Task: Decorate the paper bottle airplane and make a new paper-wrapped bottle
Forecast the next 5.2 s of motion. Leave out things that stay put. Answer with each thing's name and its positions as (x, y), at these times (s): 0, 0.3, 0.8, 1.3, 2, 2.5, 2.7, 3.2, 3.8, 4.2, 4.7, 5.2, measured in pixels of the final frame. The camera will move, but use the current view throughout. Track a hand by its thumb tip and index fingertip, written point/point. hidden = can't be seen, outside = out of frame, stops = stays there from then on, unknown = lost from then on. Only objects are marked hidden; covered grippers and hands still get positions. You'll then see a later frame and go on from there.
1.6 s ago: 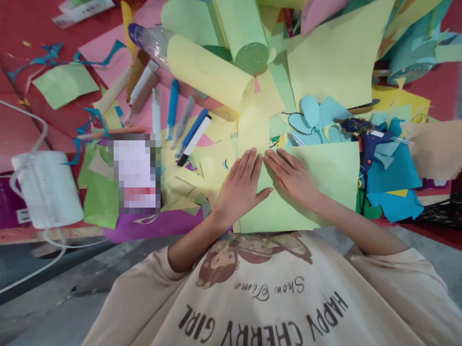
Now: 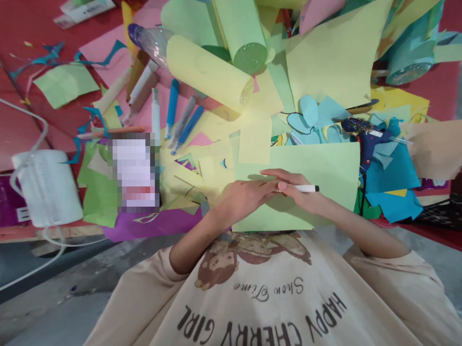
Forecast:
white marker with black end: (296, 188) (310, 166) (297, 145) (299, 151) (296, 152) (301, 151) (311, 146) (305, 147) (295, 155) (290, 161) (240, 149) (199, 139)
black marker cap: (192, 141) (192, 141) (192, 141) (192, 141) (192, 141) (192, 141) (192, 141) (192, 142) (248, 159) (257, 163) (210, 152) (172, 149)
left hand: (272, 191)/(275, 186) (225, 152)/(223, 138) (268, 180)/(268, 158) (268, 180)/(268, 157) unknown
right hand: (274, 183)/(258, 176) (308, 154)/(285, 151) (276, 140)/(272, 141) (278, 147)/(279, 149) (276, 150)/(278, 154) (280, 150)/(282, 154) (285, 141)/(289, 145) (303, 142)/(288, 144) (295, 151)/(289, 154) (286, 156)/(288, 166) (272, 165)/(271, 155) (286, 152)/(277, 149)

